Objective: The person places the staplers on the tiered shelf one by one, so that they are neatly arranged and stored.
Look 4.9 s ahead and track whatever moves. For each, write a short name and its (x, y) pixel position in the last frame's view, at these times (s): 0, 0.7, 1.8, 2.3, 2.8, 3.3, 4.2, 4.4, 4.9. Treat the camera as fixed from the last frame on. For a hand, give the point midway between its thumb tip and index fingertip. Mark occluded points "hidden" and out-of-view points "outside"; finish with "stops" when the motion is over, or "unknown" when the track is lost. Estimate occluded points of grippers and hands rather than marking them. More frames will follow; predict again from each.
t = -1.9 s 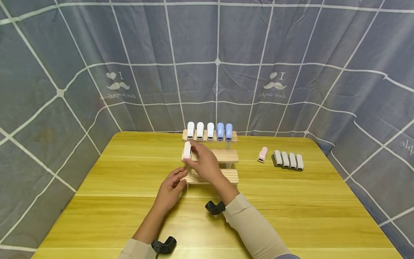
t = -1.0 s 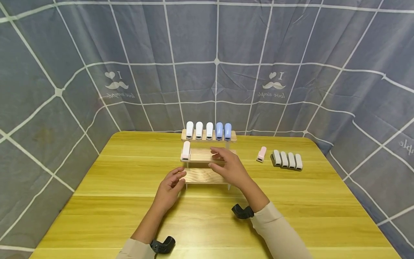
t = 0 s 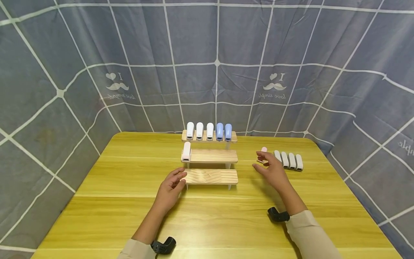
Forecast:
right hand: (252, 159) (260, 154) (260, 152) (258, 154) (258, 155) stops

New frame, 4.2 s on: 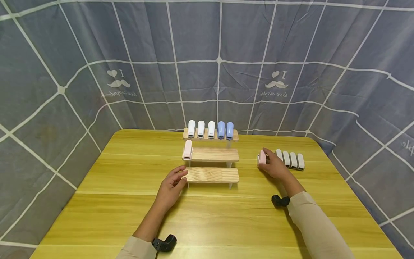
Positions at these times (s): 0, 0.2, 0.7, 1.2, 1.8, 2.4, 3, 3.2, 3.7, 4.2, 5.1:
pink mini stapler: (261, 158) (261, 158) (261, 158) (260, 158) (257, 158) (256, 155) (250, 151) (246, 151) (231, 149) (216, 150) (199, 150)
right hand: (259, 156) (260, 156) (259, 156) (258, 157) (255, 157) (254, 154) (247, 151) (242, 151) (228, 149) (212, 150) (195, 150)

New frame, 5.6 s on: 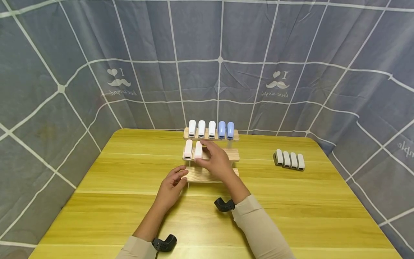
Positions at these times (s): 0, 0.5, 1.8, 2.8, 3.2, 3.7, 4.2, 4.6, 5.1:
right hand: (195, 150) (195, 150) (195, 150) (219, 154) (242, 158) (267, 161) (291, 161) (300, 160) (301, 158)

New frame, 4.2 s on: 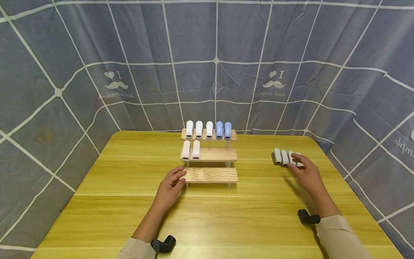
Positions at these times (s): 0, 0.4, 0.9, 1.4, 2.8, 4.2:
pale green mini stapler: (299, 160) (299, 160) (299, 159) (299, 160) (297, 163) (297, 171)
right hand: (289, 160) (297, 159) (299, 157) (297, 158) (293, 162) (295, 169)

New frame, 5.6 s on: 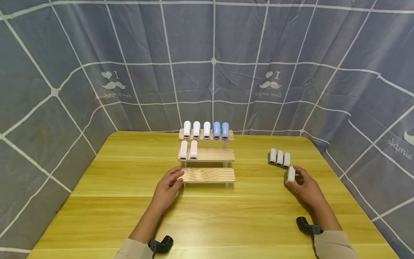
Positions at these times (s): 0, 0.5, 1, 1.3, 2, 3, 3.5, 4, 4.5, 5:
pale green mini stapler: (290, 175) (288, 174) (282, 173) (276, 173) (266, 171) (246, 163) (236, 160) (223, 159) (212, 156) (207, 152)
right hand: (289, 175) (287, 173) (280, 172) (274, 172) (264, 171) (243, 163) (232, 160) (220, 159) (209, 156) (202, 152)

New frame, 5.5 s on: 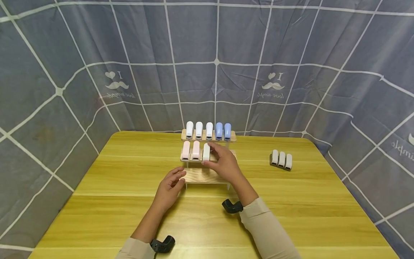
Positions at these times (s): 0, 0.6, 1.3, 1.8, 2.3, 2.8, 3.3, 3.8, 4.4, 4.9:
right hand: (203, 152) (203, 152) (203, 152) (204, 151) (204, 151) (204, 151) (208, 153) (233, 154) (265, 160) (282, 159)

